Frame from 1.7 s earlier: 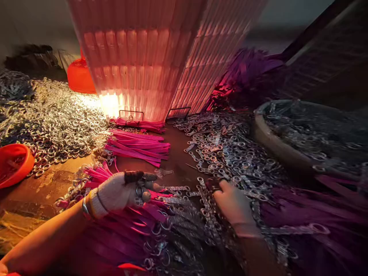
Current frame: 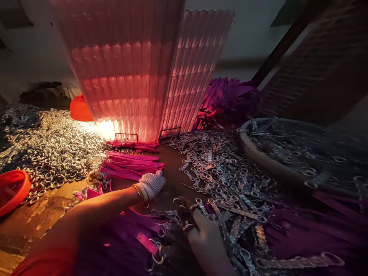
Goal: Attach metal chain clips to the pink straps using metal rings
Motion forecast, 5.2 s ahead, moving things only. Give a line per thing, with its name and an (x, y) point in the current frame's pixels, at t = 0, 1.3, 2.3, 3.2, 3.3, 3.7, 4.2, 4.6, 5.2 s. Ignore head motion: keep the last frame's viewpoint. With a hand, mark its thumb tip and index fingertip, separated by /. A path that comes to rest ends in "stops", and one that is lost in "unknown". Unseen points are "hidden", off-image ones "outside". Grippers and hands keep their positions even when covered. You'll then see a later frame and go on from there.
pink strap: (144, 173) (119, 192) (127, 204) hidden hidden hidden hidden hidden hidden
metal chain clip: (185, 219) (156, 233) (174, 211) hidden hidden hidden hidden hidden hidden
metal chain clip: hidden hidden (202, 210) (155, 237) (154, 240) (154, 243) (158, 219) (169, 214) (167, 223)
metal ring: hidden hidden hidden hidden hidden hidden (154, 197) (160, 193) (160, 205)
left hand: (162, 180)/(159, 177) (138, 223)/(143, 229) (104, 201)/(108, 193) (143, 229)/(149, 217) (142, 230)/(149, 213) (137, 229)/(140, 200) unknown
right hand: (185, 219)/(174, 204) (165, 237)/(154, 231) (208, 223)/(205, 219) (150, 236)/(142, 210) (152, 236)/(142, 214) (146, 244)/(137, 212) (166, 220)/(162, 220) (170, 207)/(165, 210) (176, 223)/(167, 221)

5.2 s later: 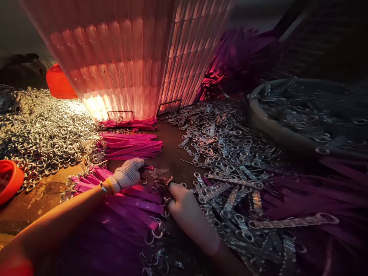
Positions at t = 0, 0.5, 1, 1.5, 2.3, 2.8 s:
pink strap: (145, 168) (105, 176) (107, 181) (112, 181) (133, 213) (130, 216)
metal chain clip: (166, 198) (151, 200) (140, 202) (138, 203) (155, 239) hidden
metal ring: (158, 182) (144, 185) hidden hidden hidden hidden
left hand: (145, 172)/(147, 172) (136, 190)/(131, 202) (130, 208)/(134, 214) (122, 207)/(127, 213) (113, 177)/(114, 177) (127, 183)/(134, 182)
right hand: (174, 197)/(165, 196) (161, 201)/(152, 199) (150, 198)/(147, 204) (150, 206)/(144, 202) (163, 243)/(161, 245) (222, 201)/(214, 202)

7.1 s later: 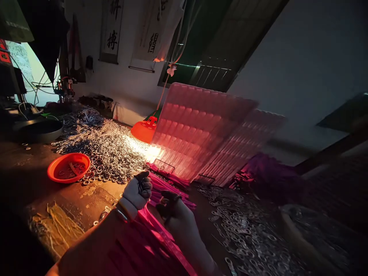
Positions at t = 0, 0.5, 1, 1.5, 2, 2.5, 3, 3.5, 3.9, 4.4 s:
pink strap: hidden hidden hidden hidden hidden hidden (171, 186) (176, 185) (176, 199) (175, 202)
handful of metal rings: (143, 186) (162, 204) (172, 207) (184, 223) (188, 229) (201, 240) (193, 236) (186, 232) (180, 229) hidden
metal chain clip: hidden hidden (193, 212) (200, 229) (197, 242) (200, 261) (208, 252) (204, 238) (181, 234) (179, 237)
left hand: (148, 174)/(144, 178) (171, 204)/(165, 192) (177, 194)/(179, 198) (194, 213)/(193, 222) (201, 224)/(196, 232) (214, 232)/(209, 239) (203, 204)/(198, 200) (202, 202)/(197, 204) (196, 220)/(187, 229) (192, 228)/(185, 236)
right hand: (161, 207)/(162, 196) (176, 219)/(169, 206) (193, 210)/(187, 198) (204, 220)/(197, 210) (210, 240)/(203, 237) (211, 250)/(204, 248) (229, 265)/(221, 259) (224, 246)/(212, 233) (200, 243)/(191, 239) (198, 241)/(191, 240)

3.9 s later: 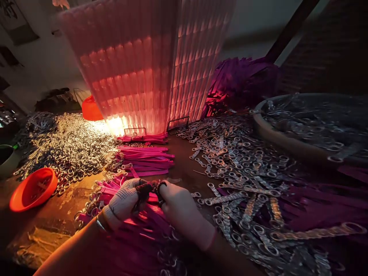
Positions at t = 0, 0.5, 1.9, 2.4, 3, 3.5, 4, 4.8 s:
pink strap: (133, 172) (136, 174) (147, 189) hidden hidden hidden hidden hidden
pink strap: hidden hidden hidden hidden hidden hidden (152, 162) (134, 175)
handful of metal rings: (139, 201) hidden (111, 192) (147, 202) hidden hidden hidden hidden
metal chain clip: (158, 195) (158, 198) (188, 196) (188, 196) hidden hidden hidden hidden
metal chain clip: hidden hidden hidden (211, 202) (171, 205) (186, 201) (181, 201) (154, 199)
left hand: (151, 184)/(148, 195) (153, 191)/(151, 200) (127, 176)/(127, 178) (158, 187)/(158, 193) (158, 204)/(155, 208) (163, 176)/(163, 178) (161, 159)/(160, 163) (143, 185)/(143, 194)
right hand: (167, 197)/(160, 198) (166, 196)/(160, 198) (216, 205)/(207, 201) (229, 208)/(211, 197) (176, 211)/(162, 205) (187, 201)/(183, 204) (191, 203)/(181, 201) (161, 199)/(155, 199)

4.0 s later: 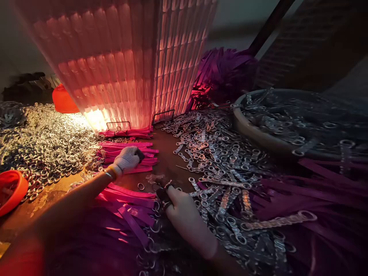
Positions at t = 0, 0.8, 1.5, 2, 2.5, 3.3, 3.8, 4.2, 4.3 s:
pink strap: (135, 159) (115, 175) (113, 175) (124, 170) (128, 192) hidden hidden hidden hidden
metal chain clip: (162, 199) (134, 201) (133, 193) (146, 173) (170, 189) hidden hidden hidden hidden
metal chain clip: hidden hidden hidden hidden hidden (159, 198) (155, 195) (149, 191) (149, 191)
left hand: (143, 158)/(142, 161) (121, 190)/(121, 198) (122, 190)/(126, 194) (109, 177)/(108, 180) unknown
right hand: (171, 203)/(162, 201) (140, 202)/(135, 202) (138, 194)/(136, 191) (146, 175)/(145, 172) (196, 192)/(190, 190) (163, 192)/(152, 178) (148, 178)/(146, 170) (135, 184)/(140, 185) (135, 184)/(139, 186)

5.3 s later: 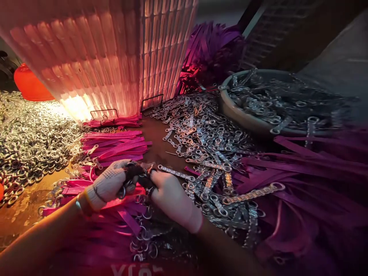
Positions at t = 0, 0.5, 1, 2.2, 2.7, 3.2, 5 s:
pink strap: hidden hidden (104, 173) (113, 169) (112, 168) (118, 185) (117, 186)
metal chain clip: (174, 172) (175, 178) (177, 185) (172, 180) (170, 177) (172, 175) hidden
metal ring: (147, 172) hidden hidden (126, 178) hidden hidden hidden

